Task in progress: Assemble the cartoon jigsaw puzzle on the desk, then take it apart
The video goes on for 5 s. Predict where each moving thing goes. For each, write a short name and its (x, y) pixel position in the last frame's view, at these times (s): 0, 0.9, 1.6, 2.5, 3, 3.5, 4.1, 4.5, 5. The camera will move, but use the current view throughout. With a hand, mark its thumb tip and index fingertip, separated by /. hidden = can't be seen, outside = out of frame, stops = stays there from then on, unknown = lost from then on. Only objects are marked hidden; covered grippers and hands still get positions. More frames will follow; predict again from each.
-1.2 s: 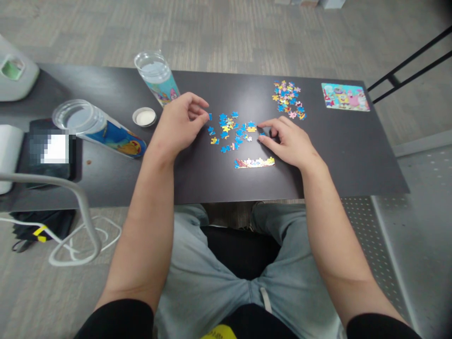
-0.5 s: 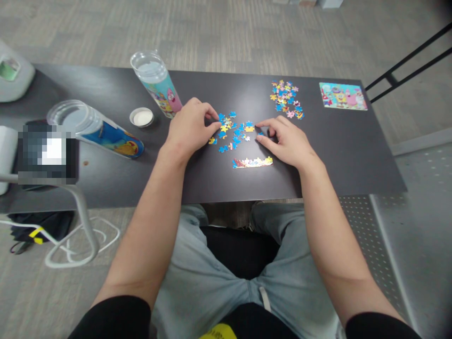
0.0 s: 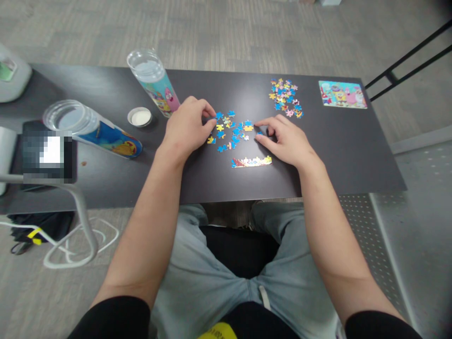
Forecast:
orange and blue edge puzzle piece: hidden hidden hidden (204, 121) (197, 117) (197, 117) (199, 124) (200, 130) (202, 137)
left hand: (215, 124)/(214, 120) (221, 138)/(222, 134) (227, 137)/(223, 133) (207, 117)/(199, 112) (190, 120)/(186, 119) (196, 124)/(198, 118) (200, 123)/(204, 118) (203, 125)/(203, 123) (207, 130)/(204, 127)
right hand: (258, 138)/(253, 128) (258, 138)/(253, 128) (257, 138)/(250, 129) (253, 134)/(250, 112) (248, 131)/(243, 116) (242, 130)/(235, 114) (255, 132)/(249, 122) (265, 136)/(257, 126) (262, 138)/(255, 131)

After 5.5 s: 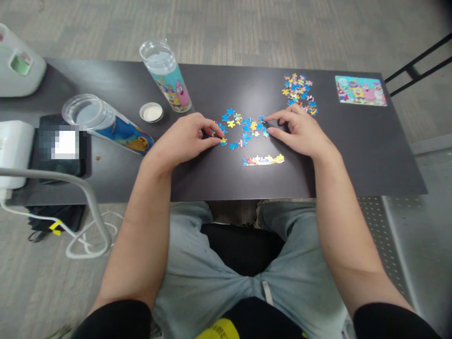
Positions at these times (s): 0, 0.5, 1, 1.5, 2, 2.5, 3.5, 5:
yellow and blue corner puzzle piece: (222, 140) (219, 149) (221, 158) stops
orange and blue edge puzzle piece: (214, 123) (214, 123) (214, 123) (214, 123) (218, 125) (222, 127) (227, 157) (229, 160)
left hand: (225, 142)/(220, 139) (223, 154)/(217, 149) (221, 151)/(217, 143) (218, 135)/(213, 124) (223, 131)/(220, 124) (224, 133)/(219, 127) (223, 160)/(217, 153) (213, 139)/(210, 133)
right hand: (269, 132)/(262, 123) (268, 131)/(262, 124) (265, 130)/(262, 123) (268, 131)/(262, 124) (271, 132)/(263, 120) (272, 132)/(265, 117) (232, 163)/(223, 160) (275, 119)/(276, 118)

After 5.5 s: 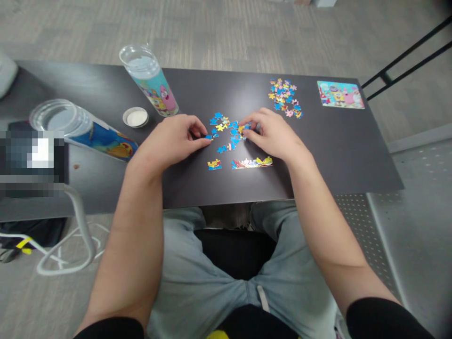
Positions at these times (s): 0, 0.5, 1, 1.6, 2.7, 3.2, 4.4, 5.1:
blue edge puzzle piece: (209, 137) (208, 139) (208, 139) (208, 139) (209, 141) (209, 133) (225, 145) (227, 163)
left hand: (210, 143)/(204, 139) (210, 130)/(203, 132) (212, 125)/(204, 124) (211, 116)/(203, 118) (214, 147)/(207, 142) (216, 137)/(209, 133) (230, 156)/(223, 142) (219, 168)/(210, 156)
right hand: (245, 132)/(239, 129) (256, 132)/(247, 125) (253, 133)/(245, 125) (253, 133)/(246, 124) (254, 133)/(248, 123) (253, 133)/(249, 123) (222, 150)/(231, 151) (229, 160)/(233, 167)

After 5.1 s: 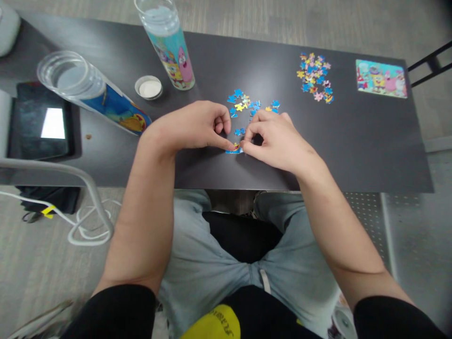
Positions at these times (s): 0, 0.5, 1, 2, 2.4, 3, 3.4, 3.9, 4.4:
blue edge puzzle piece: (242, 146) (249, 149) (247, 152) (247, 149) (247, 149) (247, 149) (247, 151) stops
left hand: (234, 150)/(225, 136) (241, 153)/(229, 139) (245, 151)/(233, 139) (244, 150)/(231, 137) (246, 147)/(232, 134) (230, 121)/(215, 113) (238, 152)/(224, 136) (239, 136)/(231, 125) (238, 127)/(232, 121)
right hand: (245, 143)/(248, 151) (248, 145)/(258, 146) (246, 152)/(253, 143) (250, 152)/(260, 143) (246, 149)/(256, 143) (280, 145)/(290, 136) (281, 153)/(290, 141) (270, 119)/(269, 111) (261, 116)/(271, 110)

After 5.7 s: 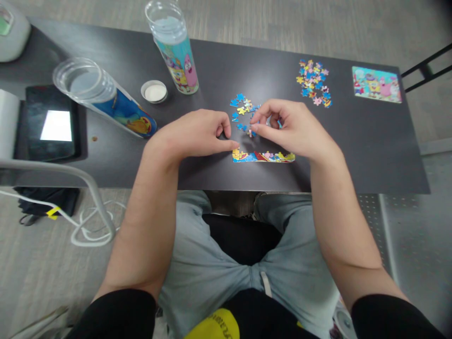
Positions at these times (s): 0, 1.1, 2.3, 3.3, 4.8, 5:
left hand: (237, 150)/(225, 140) (238, 158)/(231, 145) (232, 115)/(230, 111) (230, 121)/(226, 114) (246, 109)/(242, 104) (243, 110)/(242, 104)
right hand: (247, 134)/(252, 129) (281, 157)/(288, 145) (271, 133)/(275, 120) (268, 134)/(278, 123) (263, 121)/(265, 107) (264, 121)/(266, 107)

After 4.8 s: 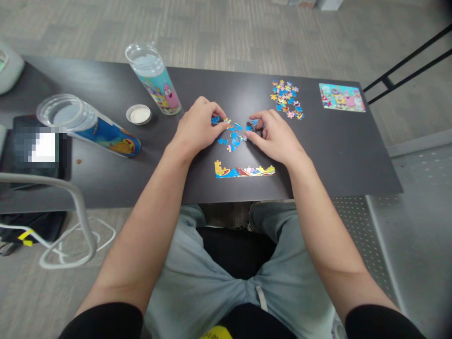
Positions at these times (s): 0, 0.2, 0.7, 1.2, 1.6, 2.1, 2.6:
pale yellow puzzle piece: (227, 121) (227, 123) (225, 121) (230, 124) (226, 131) (221, 157) (220, 160)
left hand: (228, 126)/(225, 121) (225, 126)/(224, 121) (224, 128)/(224, 120) (236, 127)/(224, 121) (243, 137)/(223, 130) (226, 169)/(210, 155) (220, 172)/(209, 159)
right hand: (245, 135)/(246, 123) (246, 135)/(246, 123) (246, 136)/(247, 123) (237, 136)/(238, 126) (219, 134)/(232, 136) (217, 157)/(228, 155) (220, 158)/(225, 157)

